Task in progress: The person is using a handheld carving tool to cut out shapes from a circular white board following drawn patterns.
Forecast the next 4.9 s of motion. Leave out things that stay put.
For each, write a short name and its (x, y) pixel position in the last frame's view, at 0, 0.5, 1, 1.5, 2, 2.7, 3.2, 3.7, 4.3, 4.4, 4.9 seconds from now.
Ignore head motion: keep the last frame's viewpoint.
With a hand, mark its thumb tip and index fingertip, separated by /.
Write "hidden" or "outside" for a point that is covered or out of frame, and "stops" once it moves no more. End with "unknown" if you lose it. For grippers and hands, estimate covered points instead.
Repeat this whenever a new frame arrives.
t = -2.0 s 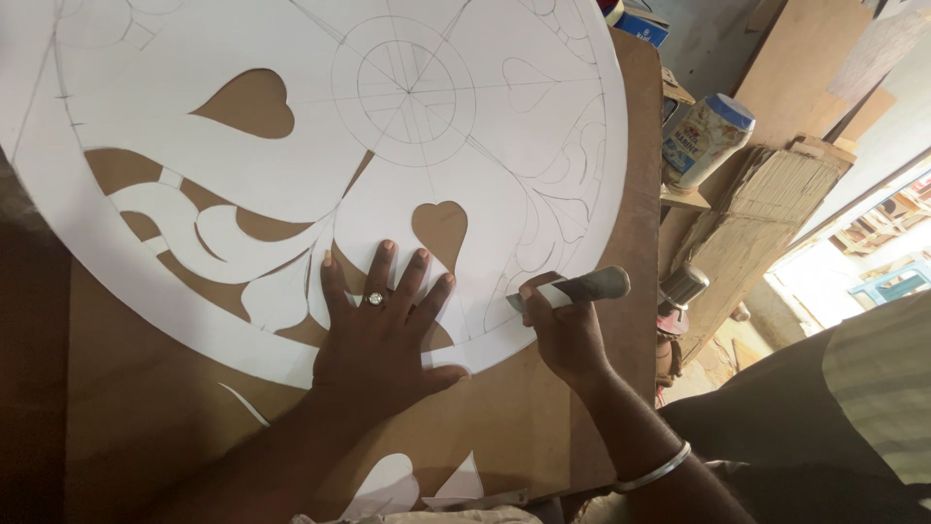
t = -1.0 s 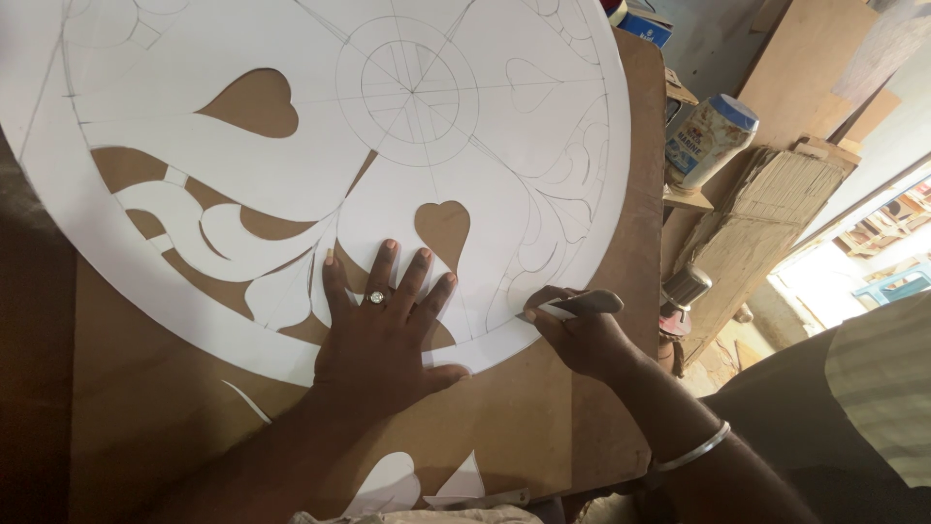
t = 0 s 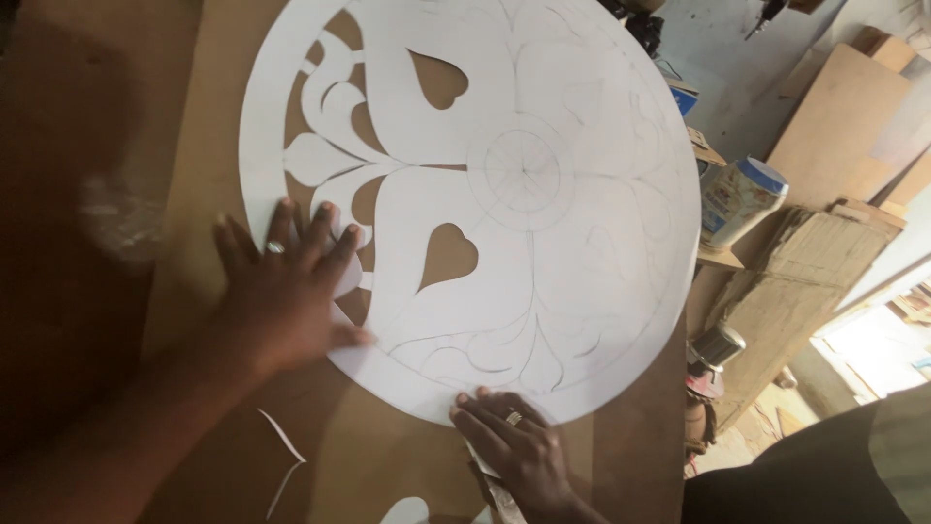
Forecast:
circular white patterned board: (498, 186) (486, 183) (486, 183) (486, 183) (486, 183) (515, 215) (517, 254) (505, 261) stops
flat metal carving knife with white tape: (498, 492) (487, 339) (481, 330) (474, 322) (491, 335) (499, 433) (516, 345) (400, 242) (389, 239) stops
left hand: (363, 356)/(365, 238) (393, 364)/(360, 237) (385, 380)/(359, 236) (384, 379)/(357, 236) (375, 388)/(359, 241) (330, 307)/(353, 187) (326, 324)/(330, 206) (309, 348)/(323, 212) stops
right hand: (465, 440)/(460, 406) (448, 335)/(444, 334) (439, 331)/(439, 340) (437, 334)/(440, 342) (451, 339)/(447, 340) (469, 383)/(464, 346) (475, 332)/(464, 318) (355, 251)/(354, 256) (346, 247)/(347, 251) (346, 246)/(347, 252) (343, 252)/(346, 264)

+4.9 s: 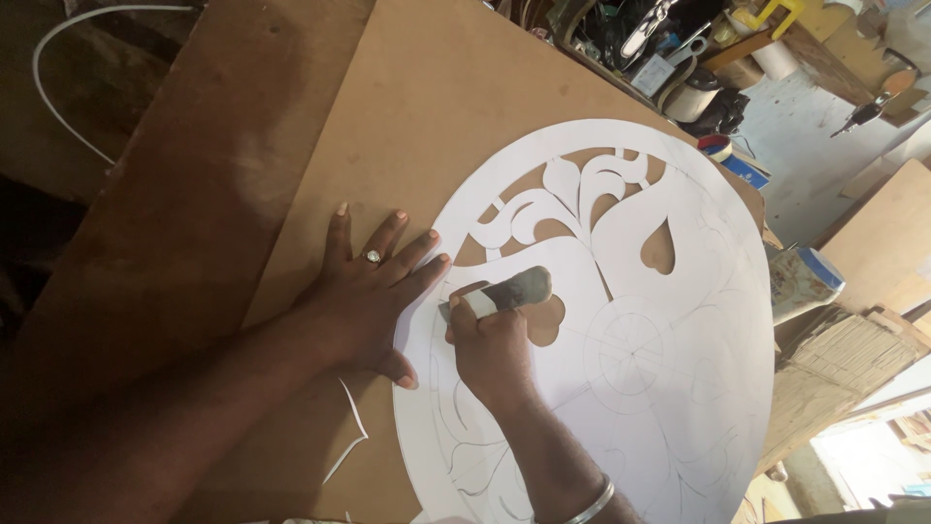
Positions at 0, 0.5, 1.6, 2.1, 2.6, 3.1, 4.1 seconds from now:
circular white patterned board: (610, 346) (610, 346) (610, 346) (624, 349) stops
flat metal carving knife with white tape: (498, 295) (493, 305) (537, 332) (543, 353) (571, 355) stops
left hand: (401, 391)/(441, 256) (404, 392)/(440, 255) (410, 392)/(443, 260) (440, 325)/(417, 279) (470, 324)/(479, 326) (464, 317)/(465, 326) (317, 483)/(340, 440)
right hand: (455, 301)/(452, 310) (453, 312)/(449, 325) (490, 329)/(486, 329) (497, 336)/(494, 328) (530, 334)/(519, 325) stops

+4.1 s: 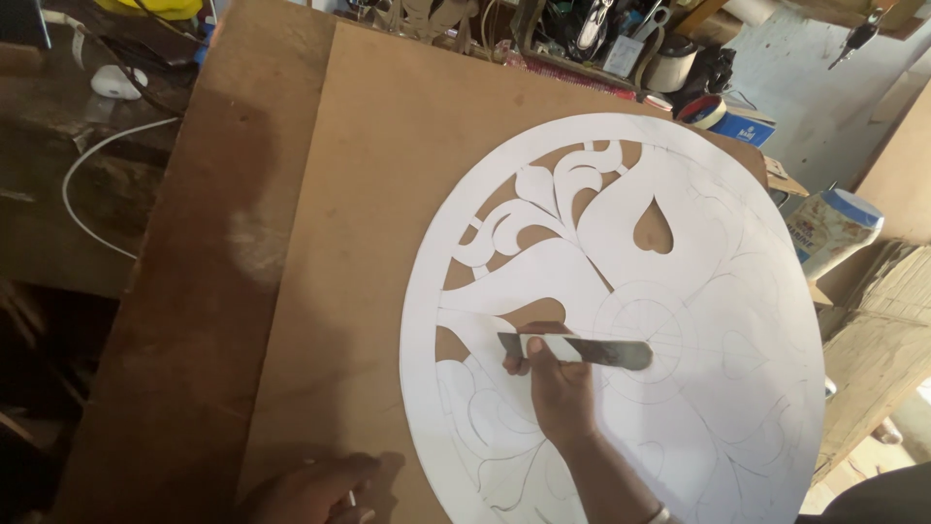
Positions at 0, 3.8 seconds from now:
circular white patterned board: (628, 335) (599, 260)
flat metal carving knife with white tape: (575, 349) outside
right hand: (533, 341)/(520, 335) (817, 480)/(793, 460)

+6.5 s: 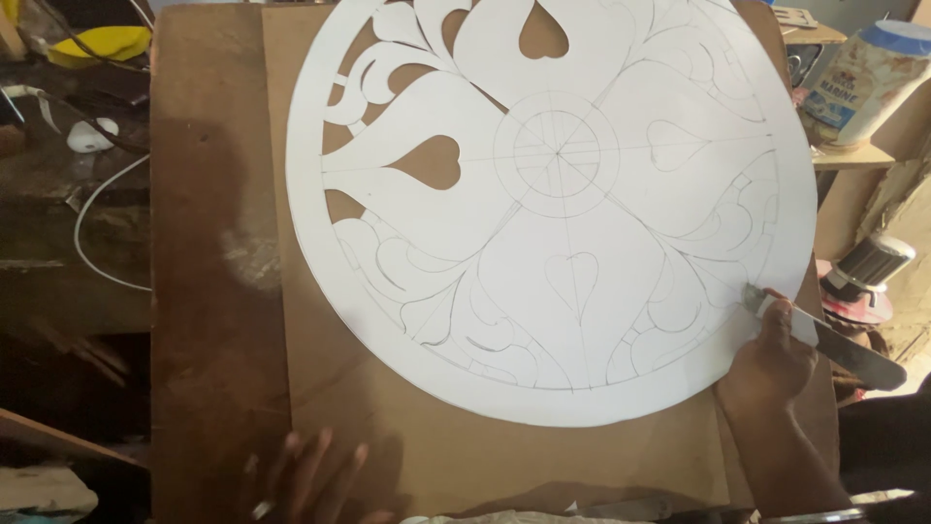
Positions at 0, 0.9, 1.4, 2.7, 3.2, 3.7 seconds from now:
circular white patterned board: (553, 163) (552, 167) (527, 206) (519, 190) (522, 185) (514, 193)
flat metal carving knife with white tape: (822, 336) (826, 333) (800, 361) (781, 342) (783, 339) (777, 347)
long thin metal tool: (778, 518) (778, 518) hidden hidden hidden (588, 402)
right hand: (783, 302)/(761, 290) (788, 296)/(765, 286) (744, 351)/(743, 337) (738, 309)/(723, 304) (739, 308)/(725, 302) (733, 317)/(717, 327)

